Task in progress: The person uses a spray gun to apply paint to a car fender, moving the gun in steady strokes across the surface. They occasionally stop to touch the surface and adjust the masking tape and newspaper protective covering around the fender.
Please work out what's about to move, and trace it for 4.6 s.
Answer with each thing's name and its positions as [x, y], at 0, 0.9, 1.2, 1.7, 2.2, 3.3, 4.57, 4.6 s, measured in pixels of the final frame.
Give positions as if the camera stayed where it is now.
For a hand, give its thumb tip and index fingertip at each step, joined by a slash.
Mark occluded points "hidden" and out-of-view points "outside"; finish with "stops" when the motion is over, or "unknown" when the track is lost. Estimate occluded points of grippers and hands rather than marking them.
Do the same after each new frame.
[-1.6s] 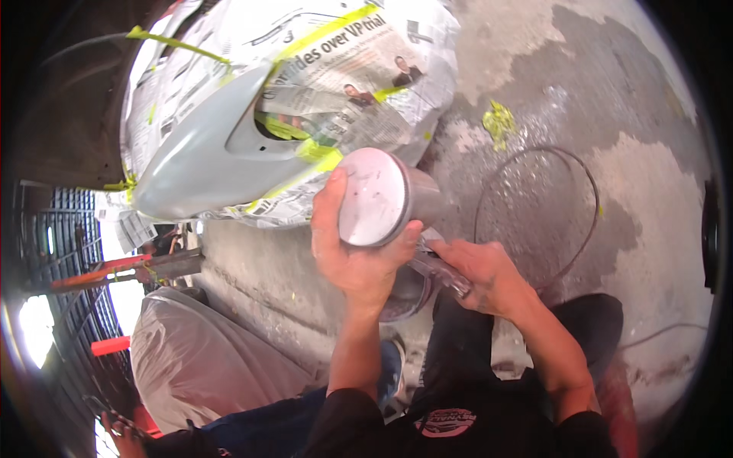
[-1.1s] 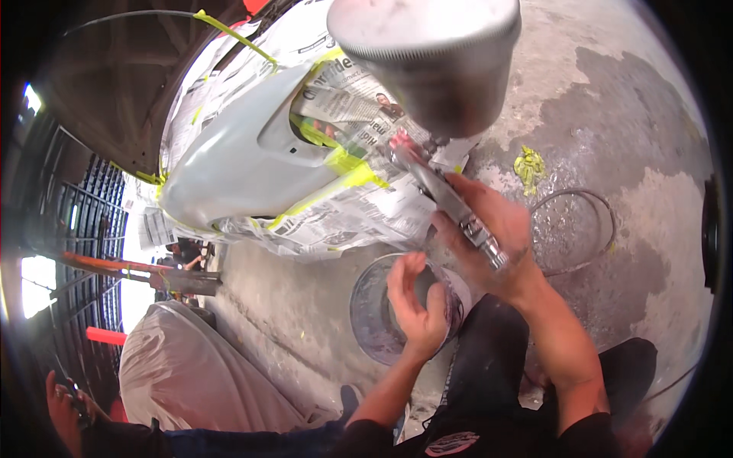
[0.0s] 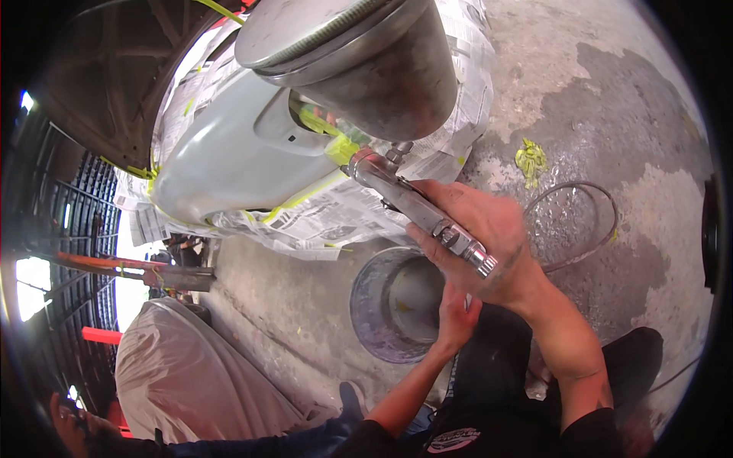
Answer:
metal spray gun with paint cup: [395, 132] [388, 125] [427, 110] [360, 143] [358, 149] [369, 147] [365, 156] [360, 155]
left hand: [478, 296]/[474, 280] [482, 299]/[480, 285] [483, 298]/[482, 282] [481, 299]/[479, 286] [451, 286]/[459, 268] [461, 283]/[470, 268] [481, 295]/[481, 284] [480, 297]/[480, 286]
right hand: [421, 230]/[424, 188] [415, 226]/[414, 183] [429, 214]/[433, 165] [390, 245]/[389, 204] [388, 247]/[386, 210] [385, 245]/[387, 203] [403, 252]/[400, 215] [396, 253]/[392, 215]

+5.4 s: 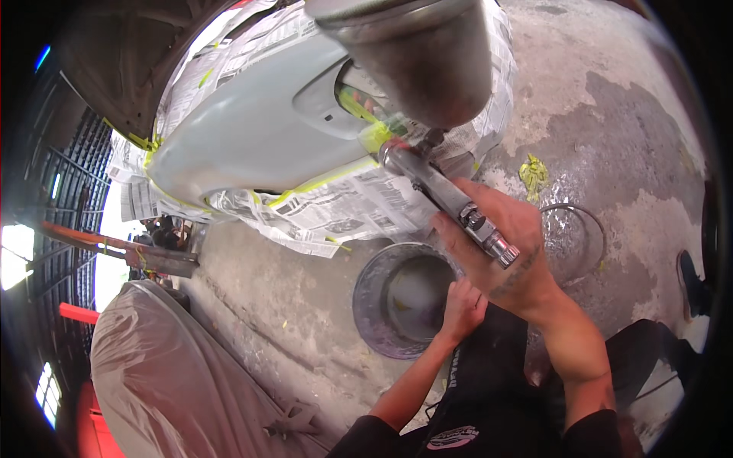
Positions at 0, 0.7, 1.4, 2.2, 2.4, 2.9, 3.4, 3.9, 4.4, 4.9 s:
metal spray gun with paint cup: [431, 126] [400, 131] [450, 110] [509, 74] [522, 13] hidden hidden hidden hidden outside
left hand: [485, 296]/[484, 292] [491, 297]/[490, 284] [499, 280]/[499, 268] [558, 262]/[562, 237] [583, 267]/[587, 248] unknown
right hand: [444, 227]/[449, 188] [416, 235]/[422, 202] [468, 218]/[477, 190] [537, 196]/[541, 160] [579, 153]/[572, 111] unknown

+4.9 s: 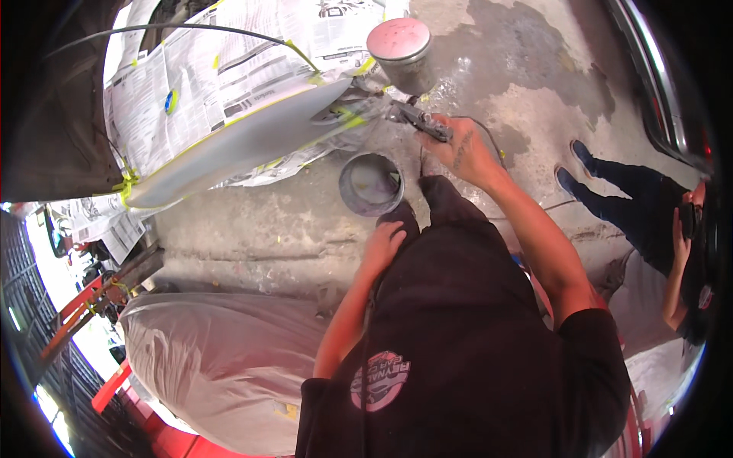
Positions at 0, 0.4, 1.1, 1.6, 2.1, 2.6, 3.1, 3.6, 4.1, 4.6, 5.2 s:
metal spray gun with paint cup: [407, 82] [412, 85] [424, 85] [317, 148] [345, 131] [269, 153] [329, 151] [310, 176] [300, 183] [282, 183] [196, 217]
left hand: [403, 234]/[400, 223] [390, 246]/[388, 239] [372, 239]/[371, 230] [307, 252]/[307, 246] [295, 276]/[305, 277] [287, 277]/[298, 273] [242, 236]/[246, 225] [146, 425]/[139, 415] [157, 435]/[155, 434] [169, 443]/outside [108, 357]/[109, 366]
right hand: [423, 137]/[427, 130] [419, 141]/[424, 130] [412, 141]/[423, 125] [315, 200]/[331, 181] [326, 177]/[346, 177] [270, 203]/[288, 192] [306, 195]/[328, 185] [293, 217]/[309, 203] [288, 226]/[306, 208] [271, 225]/[290, 213] [197, 250]/[208, 234]

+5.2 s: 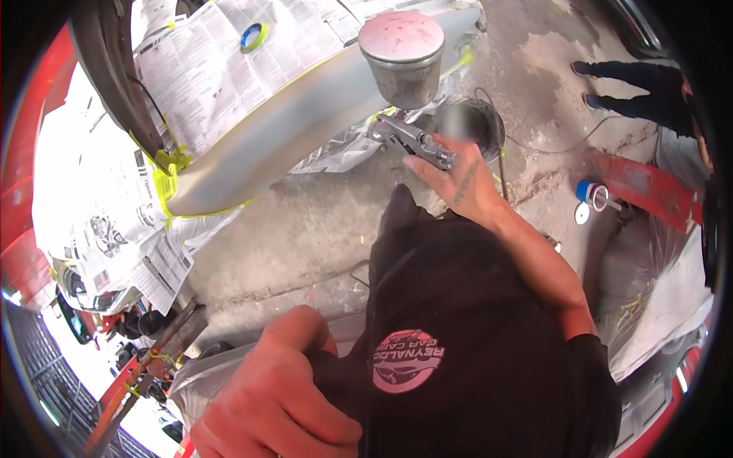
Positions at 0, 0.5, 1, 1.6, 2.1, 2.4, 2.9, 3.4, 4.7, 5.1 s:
metal spray gun with paint cup: [405, 101] [455, 74] [303, 138] [312, 119] [254, 143] [359, 76] [266, 119] [218, 145] [233, 133] [301, 92]
left hand: outside [251, 448]/[261, 442] [380, 226]/[376, 223] [378, 227]/[378, 226] [382, 227]/[380, 227] [378, 226]/[376, 227] [373, 229]/[371, 231] stops
right hand: [412, 160]/[416, 137] [423, 135]/[436, 129] [321, 202]/[331, 183] [318, 186]/[337, 166] [272, 203]/[288, 180] [352, 141]/[375, 131] [277, 181]/[299, 159] [234, 200]/[252, 171] [250, 193]/[268, 163] [310, 154]/[331, 132]

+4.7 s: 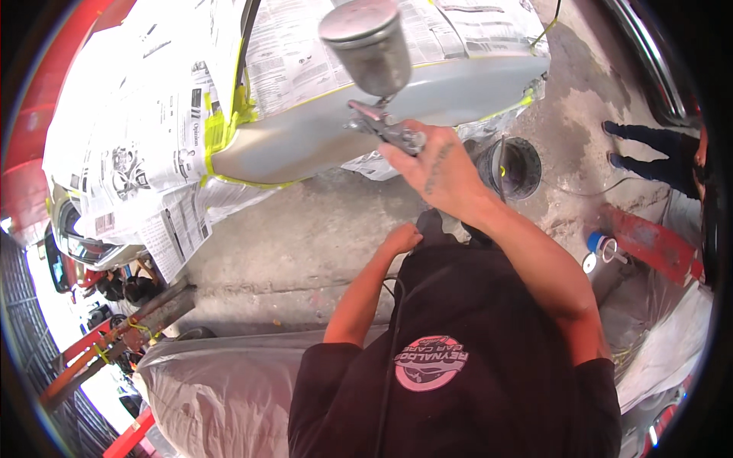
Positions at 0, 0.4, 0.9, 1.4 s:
metal spray gun with paint cup: [380, 87] [453, 80] [594, 89] [537, 71]
left hand: [420, 238]/[414, 240] [420, 238]/[413, 241] [429, 232]/[424, 234] [453, 226]/[447, 225]
right hand: [384, 151]/[398, 131] [452, 136]/[462, 125] [577, 118]/[579, 133] [537, 115]/[544, 134]

